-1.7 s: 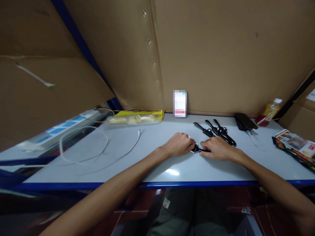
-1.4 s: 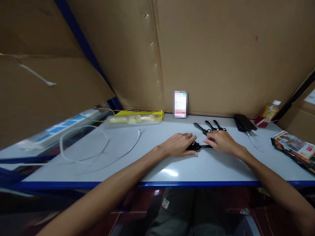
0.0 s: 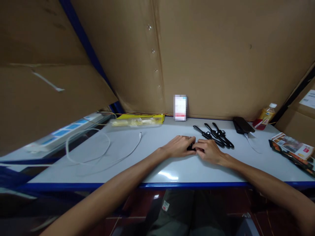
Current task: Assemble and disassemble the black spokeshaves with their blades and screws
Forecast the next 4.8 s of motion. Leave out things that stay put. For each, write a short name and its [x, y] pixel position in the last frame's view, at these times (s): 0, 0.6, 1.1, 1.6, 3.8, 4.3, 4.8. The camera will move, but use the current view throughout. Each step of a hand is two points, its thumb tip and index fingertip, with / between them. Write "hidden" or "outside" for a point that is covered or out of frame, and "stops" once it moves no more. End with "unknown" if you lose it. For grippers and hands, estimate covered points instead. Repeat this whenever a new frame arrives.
right hand: [199, 148]/[193, 149] [200, 148]/[193, 150] [201, 145]/[194, 147] [200, 146]/[193, 145] [212, 139]/[207, 141] [210, 141]/[201, 142] [209, 141]/[202, 143]

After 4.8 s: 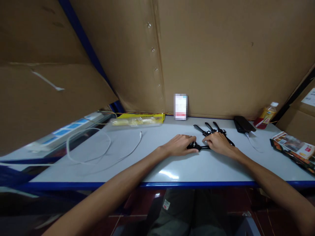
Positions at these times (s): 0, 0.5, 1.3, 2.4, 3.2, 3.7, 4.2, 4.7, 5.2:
left hand: [199, 150]/[194, 145] [198, 151]/[192, 146] [199, 151]/[194, 145] [196, 150]/[192, 145] [198, 150]/[193, 145] [197, 147]/[194, 145] [196, 145]/[192, 145] stops
right hand: [210, 140]/[202, 142] [200, 148]/[190, 149] [197, 144]/[197, 147] [195, 146]/[194, 146] [197, 146]/[195, 145] [203, 138]/[198, 140] [207, 139]/[201, 140] [207, 137]/[201, 138] [206, 139]/[199, 140]

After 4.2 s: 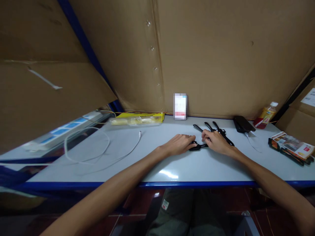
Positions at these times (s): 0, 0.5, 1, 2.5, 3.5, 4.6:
left hand: [196, 144]/[191, 145] [195, 143]/[192, 143] [195, 142]/[191, 143] [184, 132]/[181, 133] [184, 133]/[181, 135] [180, 131]/[177, 133]
right hand: [207, 139]/[201, 139] [207, 137]/[201, 137] [205, 139]/[198, 140] [203, 143]/[198, 145] stops

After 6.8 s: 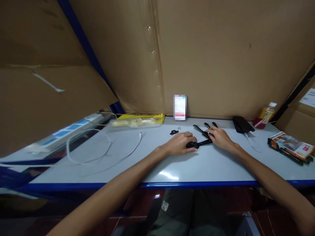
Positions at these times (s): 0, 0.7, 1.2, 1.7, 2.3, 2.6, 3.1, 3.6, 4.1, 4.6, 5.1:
black spokeshave: [192, 145] [190, 141] [168, 126] [170, 129] [172, 128] [170, 130] stops
black spokeshave: [205, 134] [206, 134] [206, 134] [206, 138] [199, 148] [200, 147] [198, 147] stops
left hand: [196, 148]/[196, 143] [190, 143]/[191, 141] [169, 127]/[170, 126] [169, 129]/[171, 129] [173, 126]/[176, 125] [193, 139]/[192, 138] [199, 151]/[189, 150] [200, 149]/[192, 151] stops

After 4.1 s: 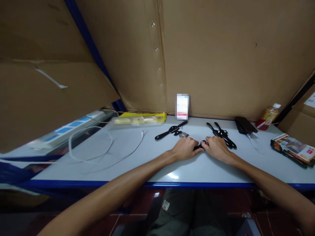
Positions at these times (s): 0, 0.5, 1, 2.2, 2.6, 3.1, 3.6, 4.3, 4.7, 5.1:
right hand: [203, 142]/[207, 147] [203, 141]/[206, 145] [203, 144]/[203, 143] [209, 146]/[204, 152] [209, 143]/[202, 147] [207, 145]/[199, 147] [208, 144]/[200, 147] [203, 145]/[198, 145] [205, 145]/[200, 148] [203, 145]/[201, 144]

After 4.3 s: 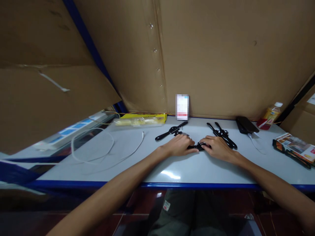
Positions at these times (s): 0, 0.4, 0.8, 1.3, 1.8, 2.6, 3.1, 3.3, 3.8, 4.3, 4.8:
right hand: [204, 145]/[198, 145] [206, 146]/[200, 148] [203, 145]/[201, 144] [202, 144]/[200, 146] [200, 145]/[199, 146] [201, 146]/[200, 148] [201, 145]/[200, 146] [200, 146]/[200, 147] [200, 145]/[201, 146] [203, 137]/[207, 142] [208, 135]/[208, 138]

